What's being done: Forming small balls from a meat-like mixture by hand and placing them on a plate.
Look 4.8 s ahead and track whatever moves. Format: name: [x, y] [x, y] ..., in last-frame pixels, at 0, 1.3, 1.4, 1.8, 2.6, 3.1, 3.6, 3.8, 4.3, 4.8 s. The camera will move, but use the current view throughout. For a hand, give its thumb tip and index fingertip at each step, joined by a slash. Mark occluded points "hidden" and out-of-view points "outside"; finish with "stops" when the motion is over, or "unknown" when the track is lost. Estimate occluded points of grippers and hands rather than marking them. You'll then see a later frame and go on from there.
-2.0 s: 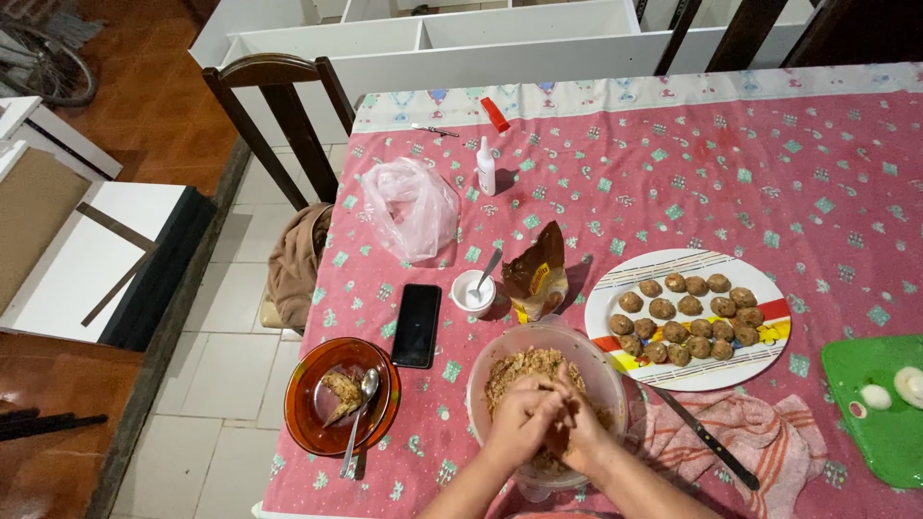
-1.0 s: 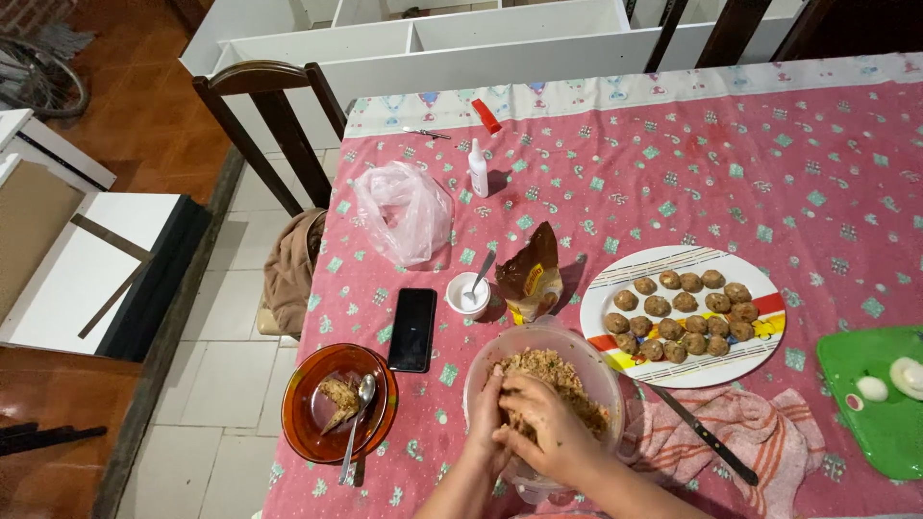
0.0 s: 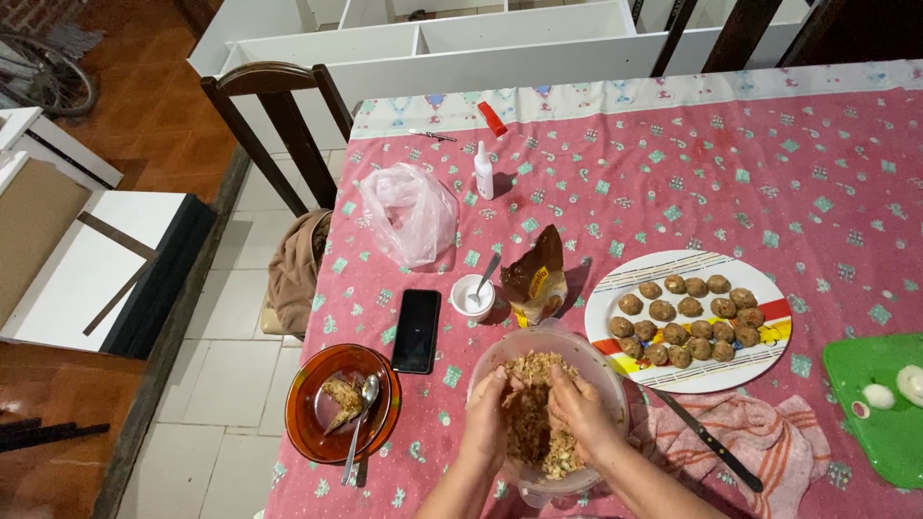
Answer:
brown meatball: [557, 408] [553, 409] [553, 409] [513, 422] [554, 422] [515, 424] [508, 413] [550, 418] [557, 409] [523, 412]
left hand: [498, 372]/[515, 383] [495, 375]/[521, 383] [498, 375]/[516, 387] [499, 380]/[531, 380] [541, 392]/[558, 412] [499, 374]/[537, 385] [498, 371]/[501, 404] [533, 386]/[551, 399] [494, 368]/[522, 371] [495, 375]/[520, 391]
right hand: [557, 369]/[561, 397] [549, 372]/[547, 391] [548, 371]/[553, 403] [531, 394]/[515, 395] [554, 379]/[537, 388] [534, 399]/[516, 402] [562, 368]/[540, 380] [571, 374]/[535, 390] [558, 368]/[565, 401] [527, 409]/[515, 396]

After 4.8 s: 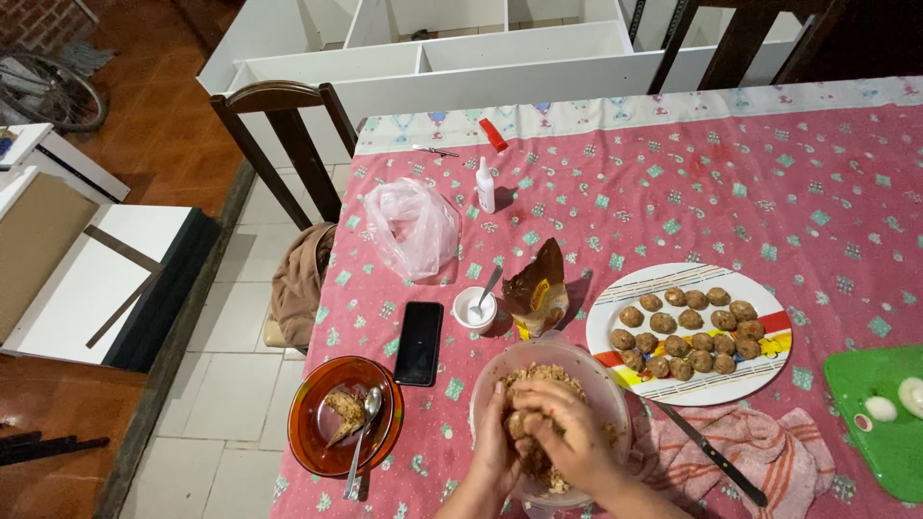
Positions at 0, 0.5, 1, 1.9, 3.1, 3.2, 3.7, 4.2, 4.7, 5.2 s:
brown meatball: [525, 424] [548, 429] [558, 423] [550, 427] [504, 424] [518, 423] hidden hidden hidden [528, 428]
left hand: [497, 386]/[522, 402] [534, 399]/[557, 422] [489, 381]/[515, 395] [541, 403]/[549, 428] [493, 380]/[508, 393] [504, 383]/[526, 389] [485, 383]/[530, 360] [479, 378]/[508, 354] [459, 369]/[504, 336] [495, 388]/[535, 373]
right hand: [529, 420]/[517, 407] [571, 384]/[555, 418] [552, 386]/[563, 413] [568, 385]/[541, 409] [555, 389]/[537, 386] [536, 427]/[522, 382] [503, 446]/[491, 375] [504, 430]/[496, 368] [503, 476]/[490, 398] [531, 405]/[534, 360]

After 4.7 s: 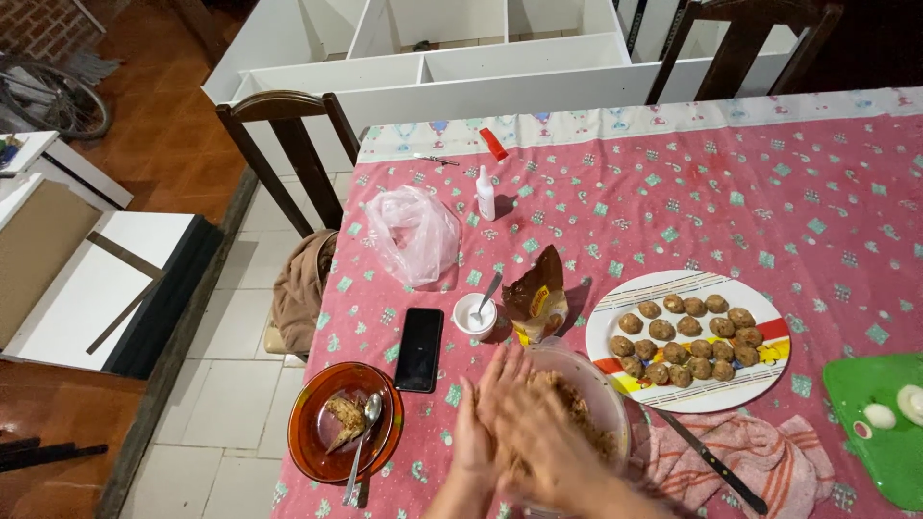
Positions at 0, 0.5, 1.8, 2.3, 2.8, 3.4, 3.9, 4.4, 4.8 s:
brown meatball: hidden [528, 434] [739, 372] [743, 373] stops
left hand: [459, 375]/[505, 342] [495, 394]/[535, 379] [501, 397]/[521, 400] [481, 396]/[496, 393] [473, 402]/[484, 392] [476, 403]/[486, 397] stops
right hand: [503, 482]/[490, 404] [531, 411]/[533, 366] [728, 373]/[745, 364] [700, 360]/[699, 341] [561, 472]/[550, 407] [579, 441]/[558, 417] [564, 452]/[550, 420] [542, 433]/[545, 409] [541, 443]/[540, 430]

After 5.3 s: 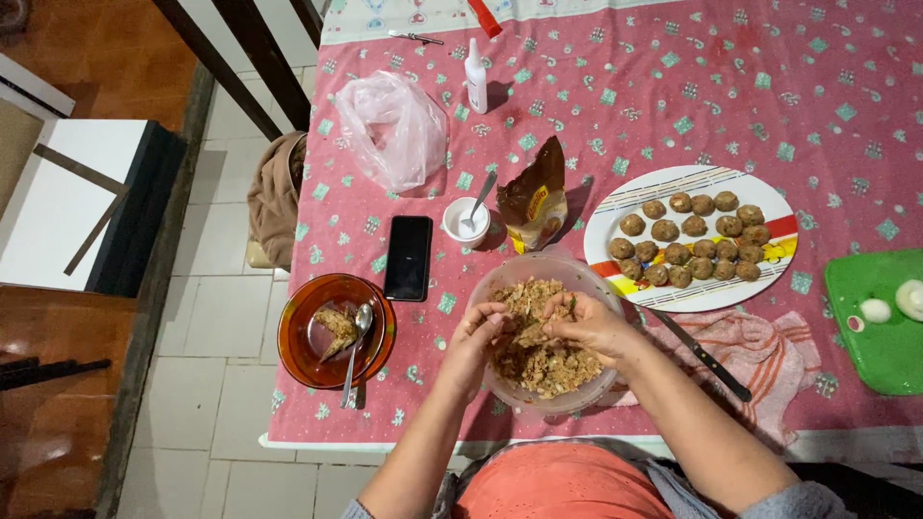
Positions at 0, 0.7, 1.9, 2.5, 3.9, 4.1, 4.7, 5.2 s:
brown meatball: [560, 316] [572, 323] [540, 333] [558, 329] [555, 336] [543, 329] [515, 341] [557, 338]
left hand: [498, 318]/[504, 309] [485, 314]/[493, 307] [511, 306]/[530, 311] [493, 309]/[511, 319] [478, 300]/[502, 307] [484, 303]/[520, 303] [504, 310]/[511, 342] [466, 304]/[506, 303]
right hand: [546, 328]/[547, 312] [568, 278]/[559, 314] [571, 292]/[534, 308] [555, 294]/[564, 323] [556, 297]/[567, 333] [565, 304]/[529, 323] [580, 287]/[543, 293] [551, 303]/[559, 333]

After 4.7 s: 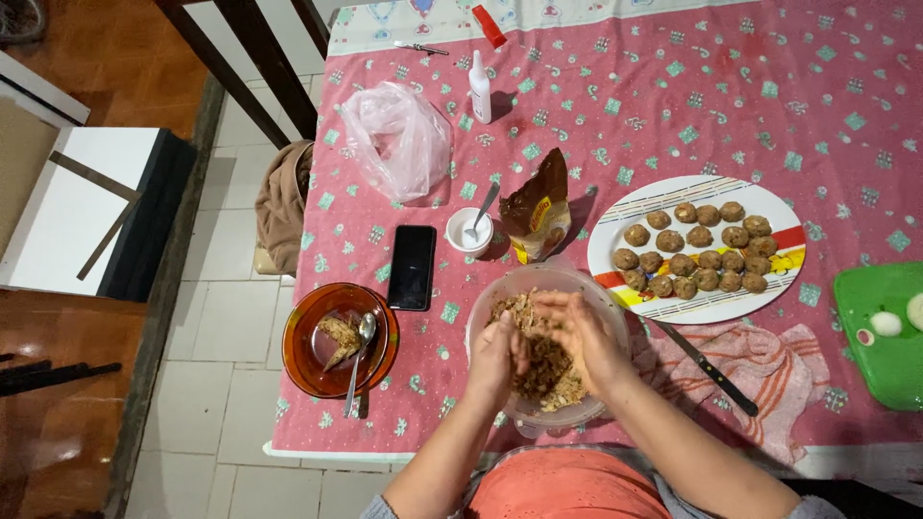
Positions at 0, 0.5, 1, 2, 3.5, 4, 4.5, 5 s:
brown meatball: [515, 346] [556, 343] [514, 344] [556, 345] [541, 338] [512, 348] [550, 349] [507, 350]
left hand: [503, 314]/[511, 347] [465, 308]/[505, 308] [482, 308]/[520, 309] [469, 310]/[497, 311] [484, 311]/[519, 306] [499, 313]/[507, 345] [472, 311]/[518, 312] [479, 308]/[501, 299]
right hand: [578, 293]/[543, 298] [551, 308]/[559, 338] [544, 338]/[507, 315] [555, 306]/[563, 338] [565, 312]/[528, 338] [578, 300]/[547, 297] [548, 323]/[544, 342] [565, 326]/[510, 313]

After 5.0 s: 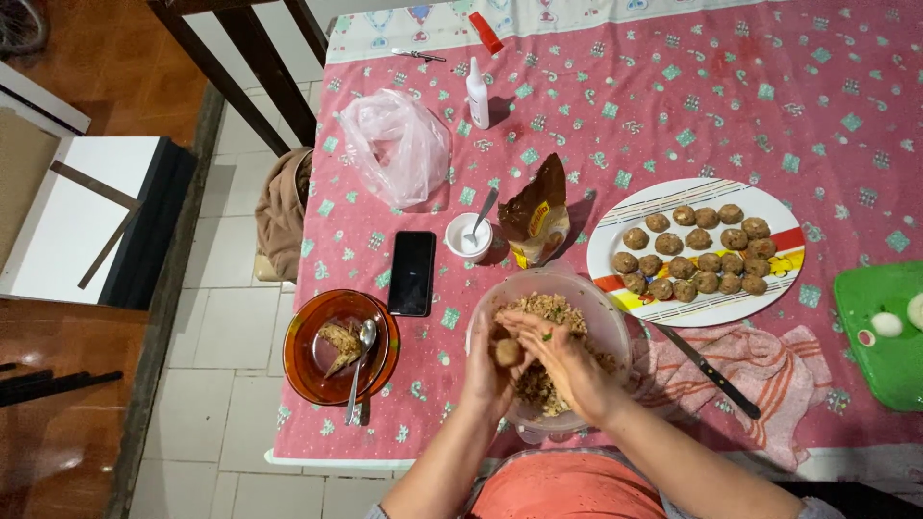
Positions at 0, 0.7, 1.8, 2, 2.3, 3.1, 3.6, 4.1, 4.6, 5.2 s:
brown meatball: [508, 352] [541, 349] [511, 347] [555, 344] [556, 349] [525, 338] [556, 340] [523, 346] [615, 267] [686, 192]
left hand: [478, 310]/[500, 301] [505, 333]/[521, 286] [509, 317]/[528, 319] [522, 346]/[546, 300] [475, 312]/[499, 287] [505, 318]/[522, 318] [472, 310]/[501, 297] [491, 315]/[510, 330] [513, 334]/[523, 330] [530, 359]/[518, 356]
right hand: [564, 327]/[510, 314] [560, 311]/[534, 337] [605, 285]/[552, 293] [578, 300]/[539, 315] [552, 313]/[561, 344] [574, 303]/[536, 311] [553, 315]/[549, 329] [518, 359]/[510, 315] [601, 274]/[601, 258] [676, 193]/[685, 172]

